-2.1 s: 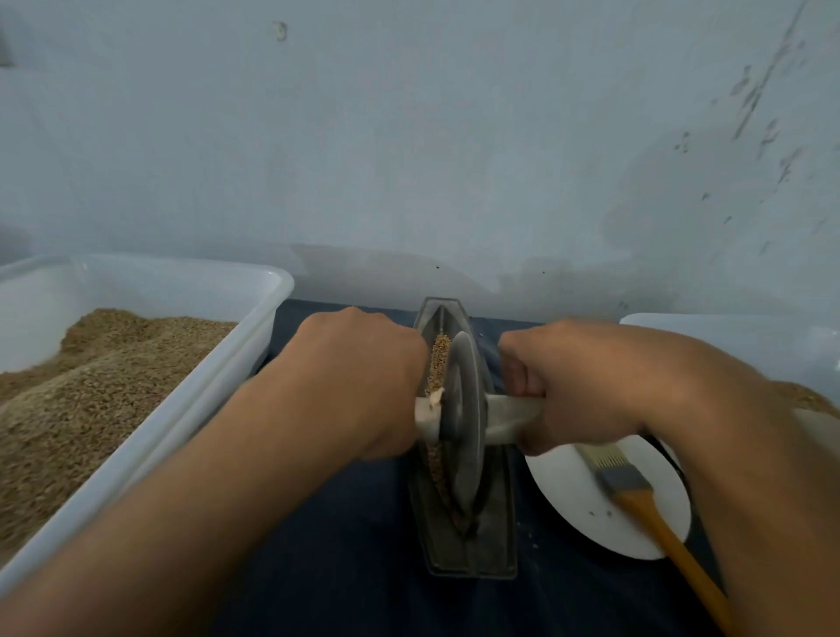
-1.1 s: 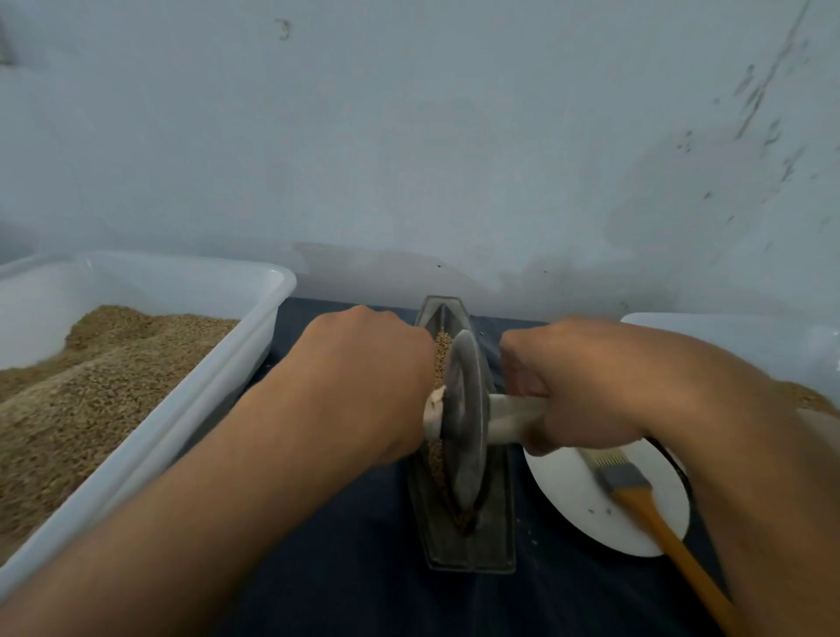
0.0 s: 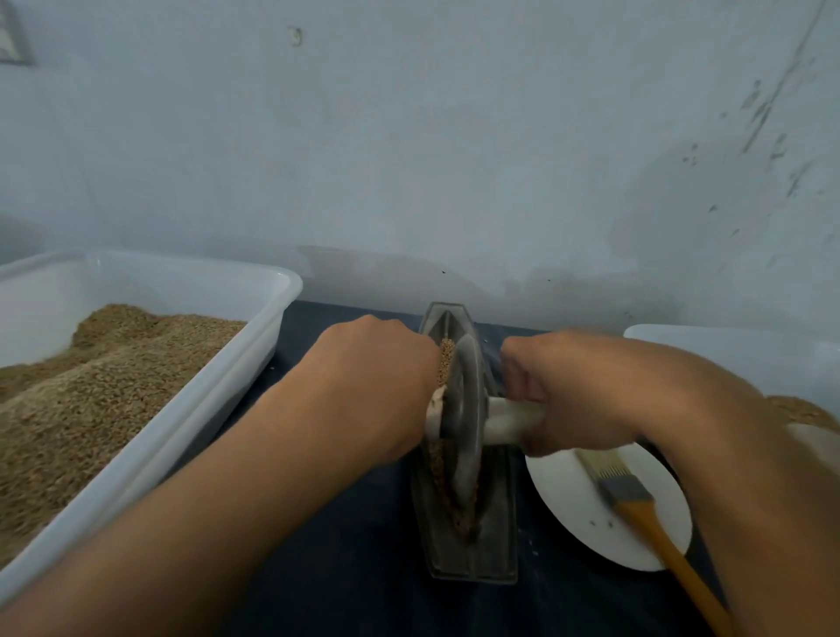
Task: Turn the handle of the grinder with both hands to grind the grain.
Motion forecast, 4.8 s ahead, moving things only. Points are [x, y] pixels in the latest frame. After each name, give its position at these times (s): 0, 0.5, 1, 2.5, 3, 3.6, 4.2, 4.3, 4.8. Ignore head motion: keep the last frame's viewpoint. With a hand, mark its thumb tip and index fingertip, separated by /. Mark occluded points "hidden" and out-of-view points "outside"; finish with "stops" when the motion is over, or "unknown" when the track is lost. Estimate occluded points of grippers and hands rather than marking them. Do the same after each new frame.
metal grinding wheel with white handles: [466, 418] [459, 355] [463, 389] [461, 422] [465, 338] [478, 421] [465, 342] [465, 345] [473, 425]
left hand: [413, 396]/[411, 387] [406, 357]/[424, 332] [413, 367]/[422, 357] [417, 422]/[412, 388] [424, 337]/[442, 311] [445, 399]/[423, 391] [431, 339]/[440, 321] [433, 340]/[440, 319] [439, 397]/[421, 388]
right hand: [519, 444]/[521, 402] [505, 351]/[496, 346] [514, 422]/[514, 386] [505, 445]/[513, 398] [503, 343]/[489, 328] [524, 446]/[523, 399] [494, 351]/[487, 331] [491, 355]/[487, 334] [515, 456]/[517, 404]

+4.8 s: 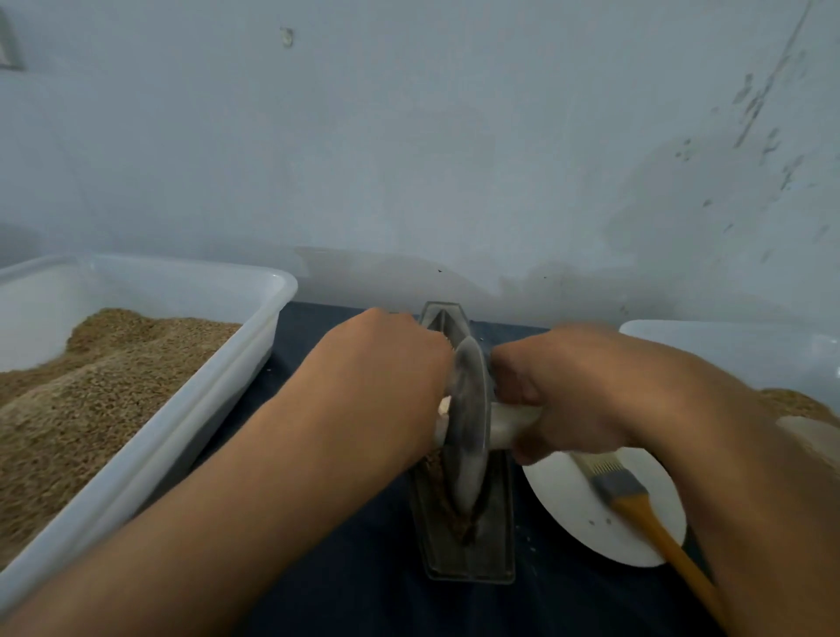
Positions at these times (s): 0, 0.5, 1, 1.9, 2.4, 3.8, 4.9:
metal grinding wheel with white handles: [469, 423] [455, 345] [463, 397] [449, 348] [460, 420] [453, 363] [453, 374]
left hand: [434, 395]/[417, 387] [416, 343]/[419, 329] [429, 395]/[420, 390] [413, 345]/[425, 324] [424, 396]/[432, 376] [412, 355]/[423, 345] [410, 318]/[376, 361]
right hand: [511, 453]/[513, 401] [488, 354]/[491, 328] [499, 423]/[515, 381] [476, 351]/[485, 339] [503, 454]/[517, 406] [487, 367]/[494, 363] [488, 390]/[499, 361]

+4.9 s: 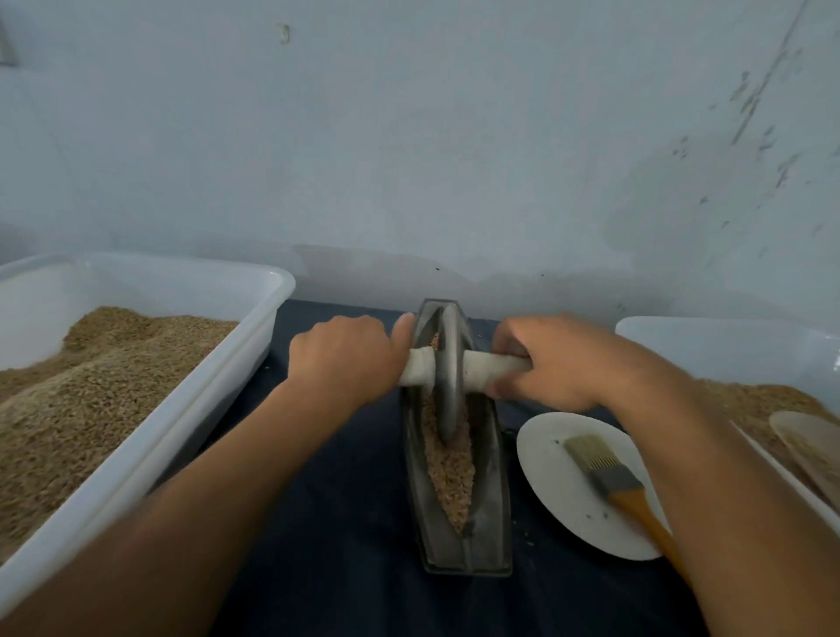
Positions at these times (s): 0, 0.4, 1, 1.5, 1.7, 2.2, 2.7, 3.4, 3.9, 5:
metal grinding wheel with white handles: [450, 370] [447, 348] [457, 386] [442, 346] [456, 391] [453, 375] [458, 357] [454, 370] [454, 351] [462, 396]
left hand: [408, 315]/[373, 358] [402, 318]/[382, 333] [409, 338]/[377, 374] [399, 333]/[385, 336] [392, 356]/[382, 374] [402, 350]/[390, 344] [421, 335]/[403, 338] [403, 355]/[399, 354] [411, 335]/[403, 335] [430, 407]/[401, 375]
right hand: [485, 387]/[496, 357] [477, 359]/[493, 333] [492, 404]/[507, 374] [476, 352]/[483, 330] [495, 424]/[511, 381] [489, 393]/[493, 370] [491, 371]/[495, 347] [490, 382]/[497, 375] [487, 358]/[489, 338] [496, 395]/[485, 396]

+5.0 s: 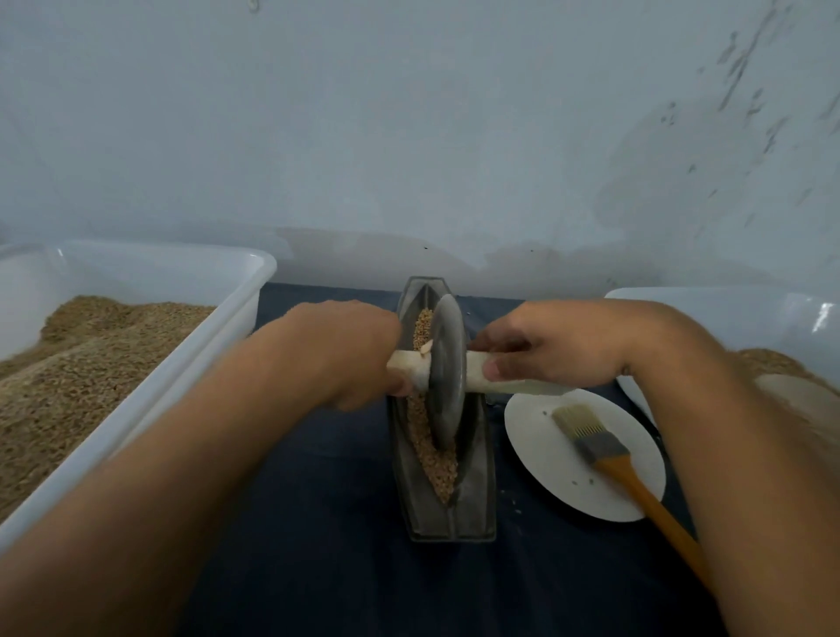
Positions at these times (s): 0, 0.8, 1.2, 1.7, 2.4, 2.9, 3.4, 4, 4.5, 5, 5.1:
metal grinding wheel with white handles: [448, 370] [442, 368] [440, 314] [433, 387] [434, 318] [436, 388] [433, 315] [440, 393] [425, 313] [443, 392] [437, 392]
left hand: [415, 382]/[386, 352] [409, 372]/[384, 350] [400, 312]/[398, 307] [403, 386]/[364, 367] [404, 312]/[390, 315] [407, 380]/[371, 353] [404, 304]/[391, 309] [402, 372]/[371, 355] [384, 322]/[385, 306] [397, 362]/[379, 351] [397, 364]/[376, 354]
right hand: [481, 368]/[471, 369] [473, 380]/[475, 352] [471, 307]/[465, 301] [469, 411]/[479, 359] [461, 309]/[457, 306] [474, 417]/[478, 367] [460, 307]/[459, 307] [478, 424]/[486, 367] [450, 309]/[452, 302] [480, 425]/[487, 364] [475, 424]/[482, 365]

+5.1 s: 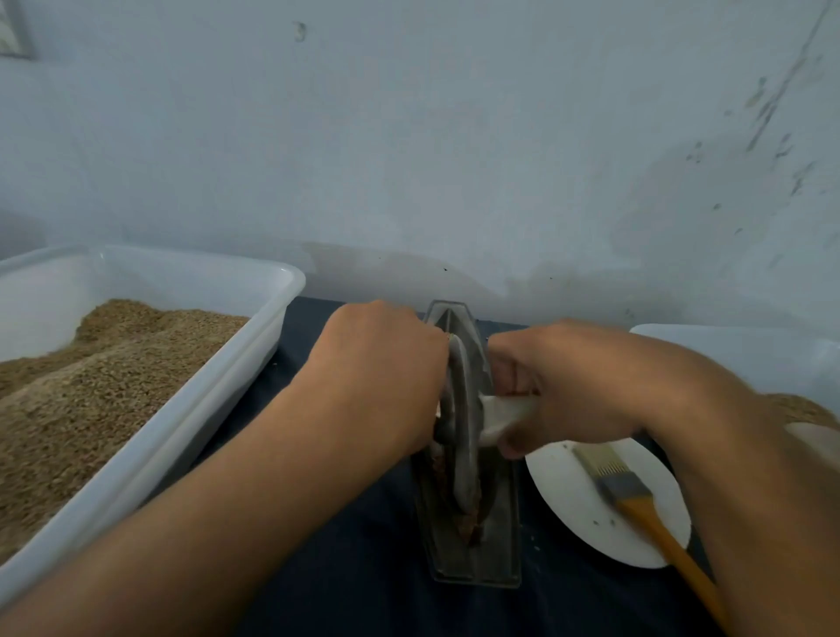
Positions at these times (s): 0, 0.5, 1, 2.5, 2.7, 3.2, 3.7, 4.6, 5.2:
metal grinding wheel with white handles: [463, 420] [452, 342] [466, 423] [461, 362] [460, 337] [469, 423] [462, 337] [462, 365] [463, 394]
left hand: [423, 388]/[406, 379] [409, 351]/[418, 325] [418, 401]/[409, 386] [420, 351]/[419, 343] [421, 346]/[432, 318] [429, 391]/[410, 373] [428, 337]/[434, 324] [428, 351]/[420, 347] [436, 393]/[421, 370]
right hand: [500, 455]/[509, 395] [473, 347]/[482, 339] [506, 458]/[499, 400] [492, 364]/[500, 361] [491, 337]/[491, 334] [515, 463]/[525, 405] [496, 334]/[492, 333] [488, 371]/[499, 364] [504, 425]/[507, 385]

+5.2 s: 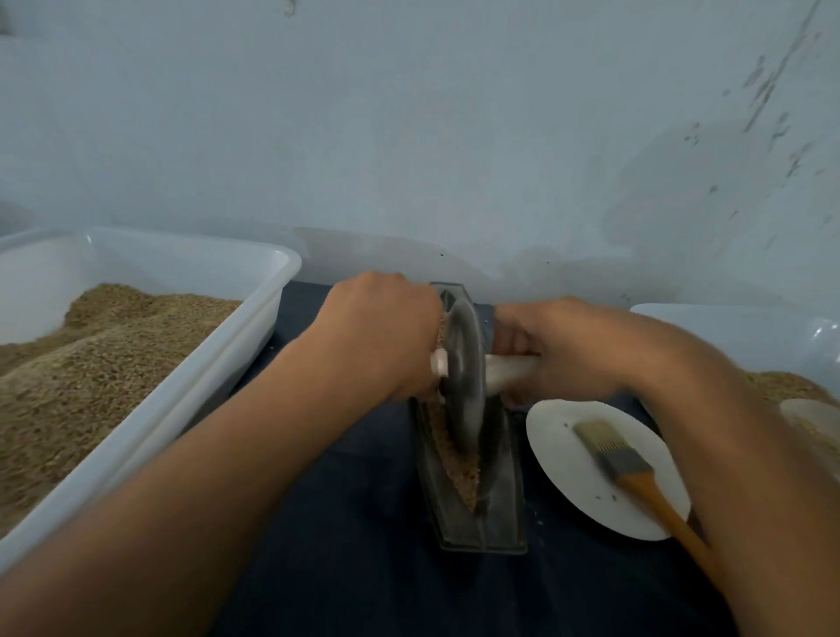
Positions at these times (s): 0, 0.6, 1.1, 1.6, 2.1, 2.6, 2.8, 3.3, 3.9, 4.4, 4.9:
metal grinding wheel with white handles: [465, 372] [461, 324] [466, 371] [461, 344] [461, 352] [464, 371] [463, 328] [470, 370] [457, 321] [475, 387] [461, 338]
left hand: [437, 372]/[422, 348] [427, 319]/[434, 311] [440, 364]/[425, 348] [426, 328]/[424, 325] [429, 344]/[425, 334] [444, 363]/[425, 343] [425, 318]/[430, 314] [450, 377]/[431, 348] [424, 316]/[424, 311] [454, 380]/[430, 348] [425, 324]/[418, 322]
right hand: [506, 403]/[509, 362] [490, 323]/[493, 323] [505, 401]/[517, 360] [491, 351]/[499, 341] [496, 379]/[501, 346] [501, 392]/[511, 368] [493, 334]/[492, 331] [509, 402]/[520, 362] [491, 324]/[490, 311] [519, 423]/[531, 370] [491, 349]/[492, 329]

